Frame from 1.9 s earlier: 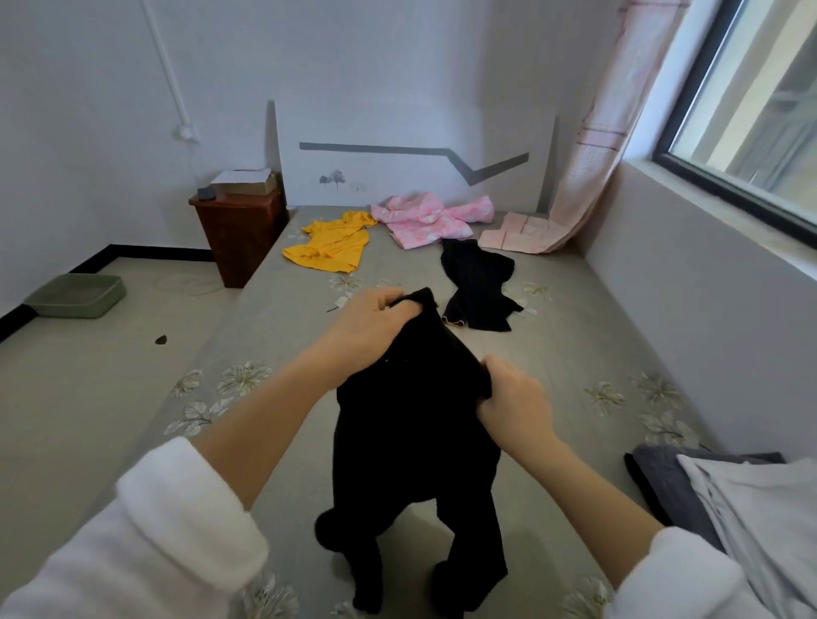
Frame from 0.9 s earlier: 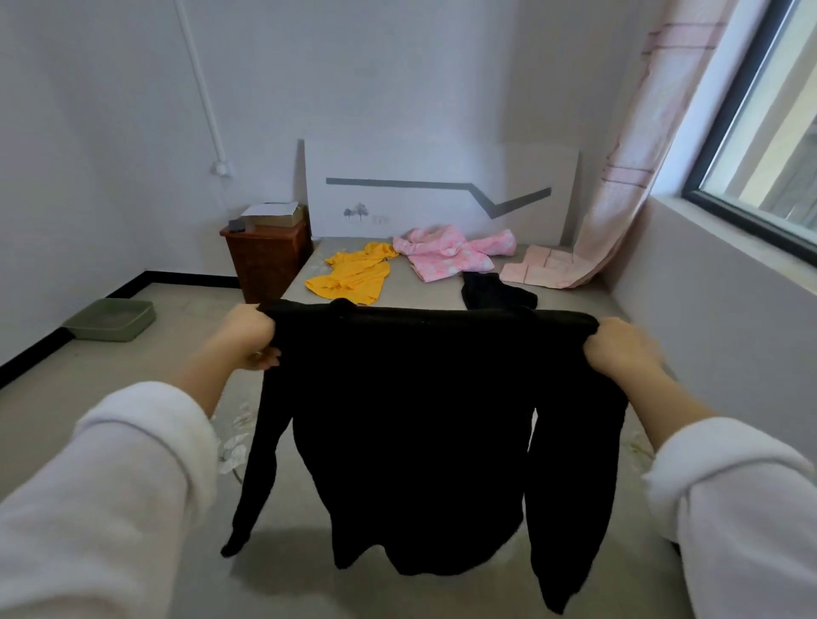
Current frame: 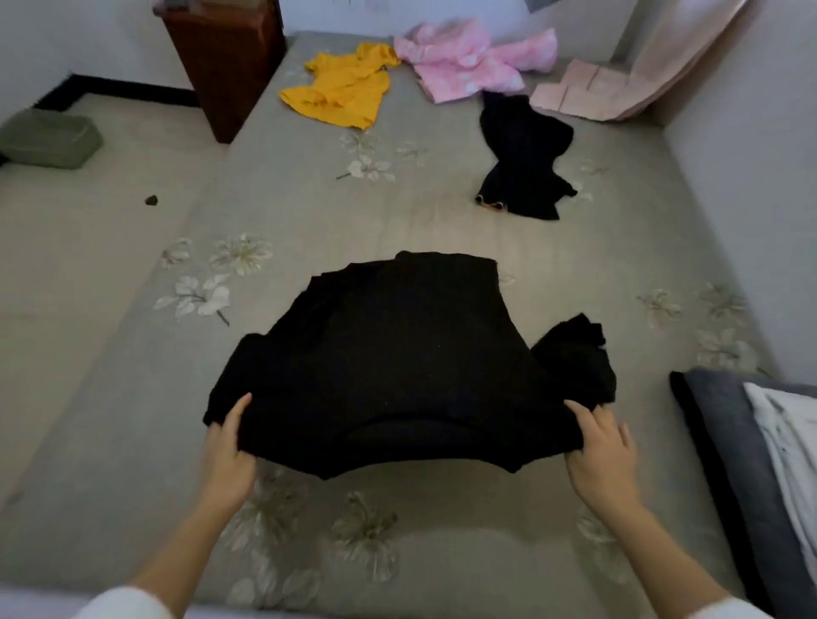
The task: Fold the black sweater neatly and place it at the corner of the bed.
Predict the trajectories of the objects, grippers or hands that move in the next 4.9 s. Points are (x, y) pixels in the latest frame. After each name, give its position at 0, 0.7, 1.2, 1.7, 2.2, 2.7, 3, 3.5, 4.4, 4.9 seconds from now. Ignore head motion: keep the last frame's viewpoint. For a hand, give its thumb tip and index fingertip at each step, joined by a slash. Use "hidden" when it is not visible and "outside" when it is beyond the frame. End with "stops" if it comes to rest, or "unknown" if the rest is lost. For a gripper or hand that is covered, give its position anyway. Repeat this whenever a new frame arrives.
black sweater: (408, 357) (398, 401) (403, 414) (419, 412) (425, 406) (406, 408) (406, 408) (404, 412) (396, 408) (392, 409)
left hand: (251, 424)/(247, 389) (298, 528)/(283, 526) (365, 514)/(343, 472) (514, 514)/(495, 471) (541, 526)/(525, 484) (528, 561)/(524, 555) (481, 534)/(495, 526) (397, 361)/(372, 357) (195, 362)/(192, 364) (312, 308)/(313, 308)
right hand: (576, 440)/(569, 401) (482, 539)/(489, 543) (553, 519)/(544, 516) (588, 399)/(577, 396) (599, 394)/(613, 369) (497, 465)/(491, 447) (491, 497)/(496, 460) (477, 518)/(487, 516) (338, 433)/(354, 390) (430, 339)/(440, 332)

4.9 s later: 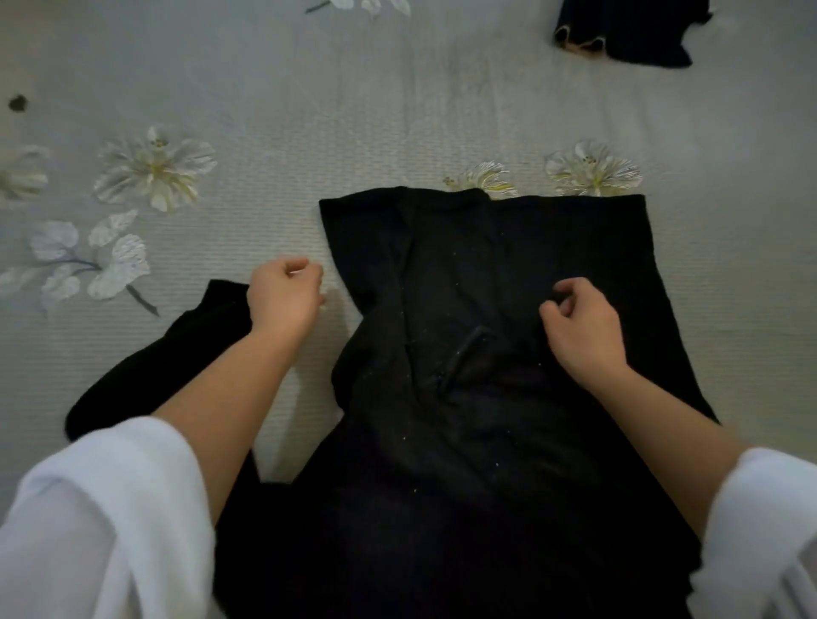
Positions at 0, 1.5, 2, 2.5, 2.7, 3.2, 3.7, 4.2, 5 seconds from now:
black sweater: (485, 428) (498, 408) (489, 414) (496, 408) (497, 418) (479, 447) (514, 527) (539, 429) (530, 432)
left hand: (316, 261)/(316, 261) (109, 390)/(44, 385) (196, 363)/(204, 342) (217, 372)/(209, 388) (80, 384)/(79, 397) outside (293, 366)/(221, 287) (463, 604)/(428, 496) (459, 544)/(419, 462)
right hand: (545, 299)/(555, 282) (335, 510)/(336, 438) (336, 505)/(338, 436) (335, 504)/(338, 435) (331, 508)/(332, 433) (296, 579)/(289, 505) (462, 484)/(456, 451) (567, 383)/(560, 376) (636, 334)/(658, 296)

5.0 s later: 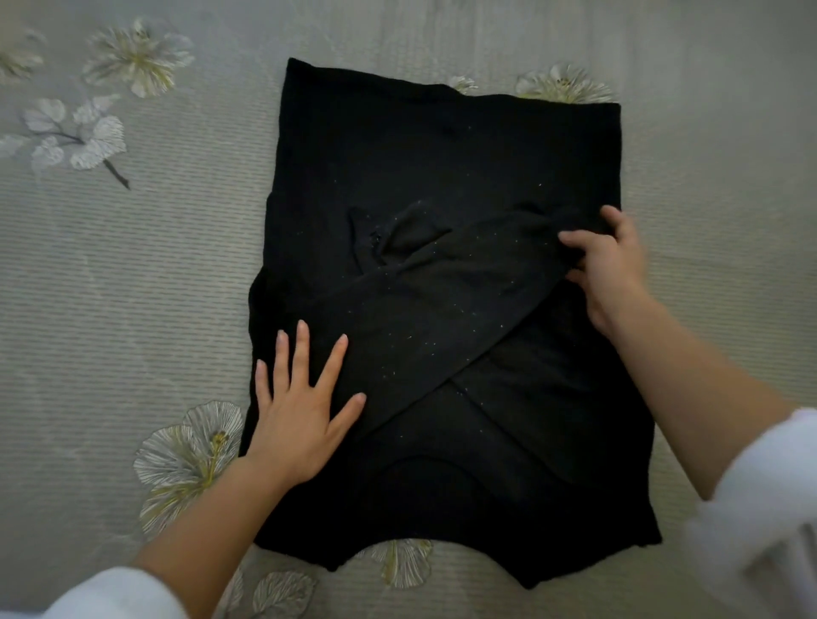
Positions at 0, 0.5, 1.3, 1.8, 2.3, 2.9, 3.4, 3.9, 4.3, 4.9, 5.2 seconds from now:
black sweater: (447, 319) (442, 319) (443, 328) (447, 465) (453, 431) (438, 355) (438, 360) (449, 363) (454, 366) (331, 360) (318, 360)
left hand: (359, 395)/(339, 331) (361, 394)/(340, 332) (254, 541)/(333, 451) outside (276, 384)/(280, 383) (298, 243)/(270, 211) (414, 373)/(393, 320) (471, 412)/(424, 357) (472, 411)/(425, 356) (203, 408)/(261, 389) (255, 441)/(244, 401)
right hand: (560, 237)/(593, 206) (577, 271)/(598, 237) (593, 531)/(552, 442) outside (653, 407)/(642, 400) (561, 279)/(591, 234) (533, 380)/(538, 332) (636, 374)/(646, 362) (628, 359)/(587, 346) (250, 371)/(260, 287) (303, 384)/(297, 352)

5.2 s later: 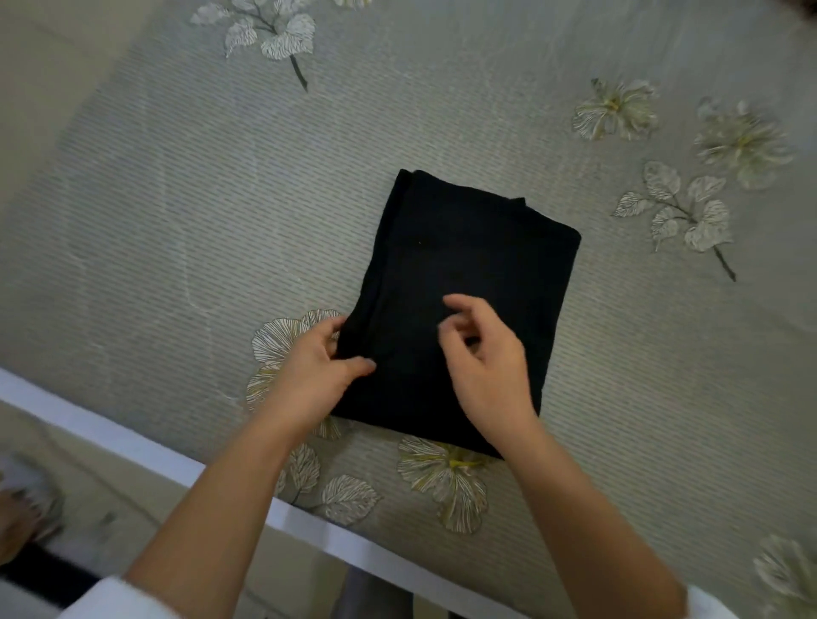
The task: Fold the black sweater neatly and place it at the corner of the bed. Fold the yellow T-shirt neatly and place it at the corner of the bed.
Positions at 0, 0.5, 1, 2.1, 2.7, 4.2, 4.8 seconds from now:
black sweater: (453, 306) (449, 325) (528, 373) (735, 568) outside hidden hidden
left hand: (378, 357)/(372, 320) (373, 405)/(367, 393) (527, 345)/(532, 323) (583, 452)/(570, 398) outside outside unknown
right hand: (442, 322)/(442, 292) (496, 398)/(512, 384) (613, 340)/(626, 289) outside/(791, 571) outside outside outside/(97, 561)

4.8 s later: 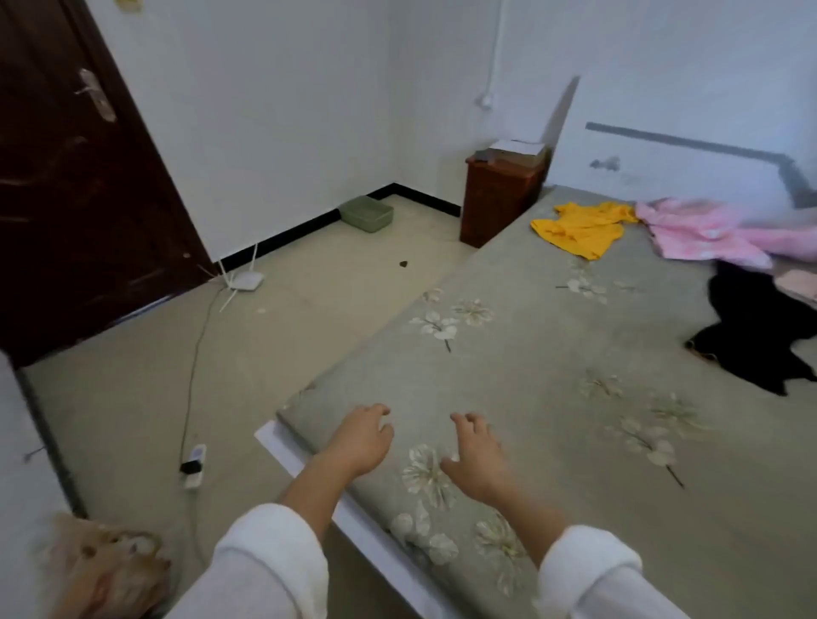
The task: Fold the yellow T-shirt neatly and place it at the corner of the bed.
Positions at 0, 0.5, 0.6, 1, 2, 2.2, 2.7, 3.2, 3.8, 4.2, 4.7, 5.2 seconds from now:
yellow T-shirt: (583, 228) (583, 228) (583, 228) (583, 228) (583, 228) (583, 228) (583, 228) (583, 228) (583, 228) (582, 236) (586, 228) (576, 212)
left hand: (389, 422)/(386, 407) (252, 299)/(256, 293) (237, 282)/(242, 277) (204, 239)/(211, 237) (359, 183)/(367, 184) (391, 175)/(399, 177) (467, 165)/(473, 167) (531, 171)/(537, 175) (564, 192)/(565, 197) (574, 204)/(572, 206) (582, 194)/(585, 197) (579, 196)/(589, 200)
right hand: (441, 455)/(454, 410) (298, 320)/(310, 294) (284, 303)/(295, 280) (247, 253)/(262, 238) (371, 198)/(389, 198) (402, 192)/(419, 193) (479, 181)/(495, 185) (542, 187)/(556, 193) (569, 199)/(578, 206) (579, 203)/(579, 210) (584, 199)/(583, 198) (574, 163)/(574, 163)

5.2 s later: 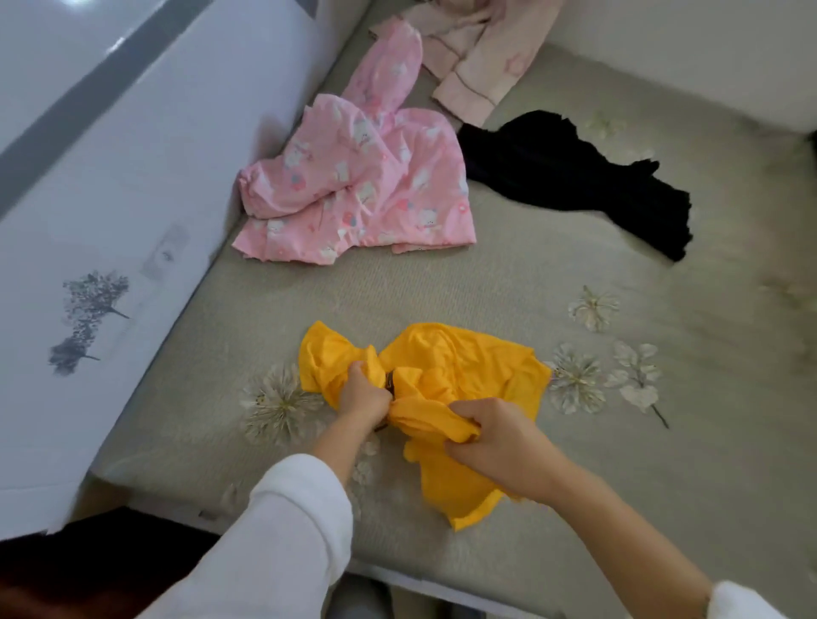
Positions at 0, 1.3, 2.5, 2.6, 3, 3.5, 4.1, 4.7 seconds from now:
yellow T-shirt: (440, 396) (786, 408) (626, 402) (605, 406) (585, 414) (558, 405) (601, 421) (572, 414)
left hand: (389, 393)/(362, 362) outside (538, 476)/(532, 472) (514, 502)/(512, 498) (515, 544)/(500, 524) (651, 526)/(629, 501) (703, 580)/(694, 531) (681, 611)/(679, 587)
right hand: (447, 444)/(456, 446) outside (779, 511)/(748, 492) (738, 536)/(721, 510) (681, 581)/(699, 578) (736, 511)/(725, 528) (772, 504)/(779, 504) (681, 508)/(675, 493)

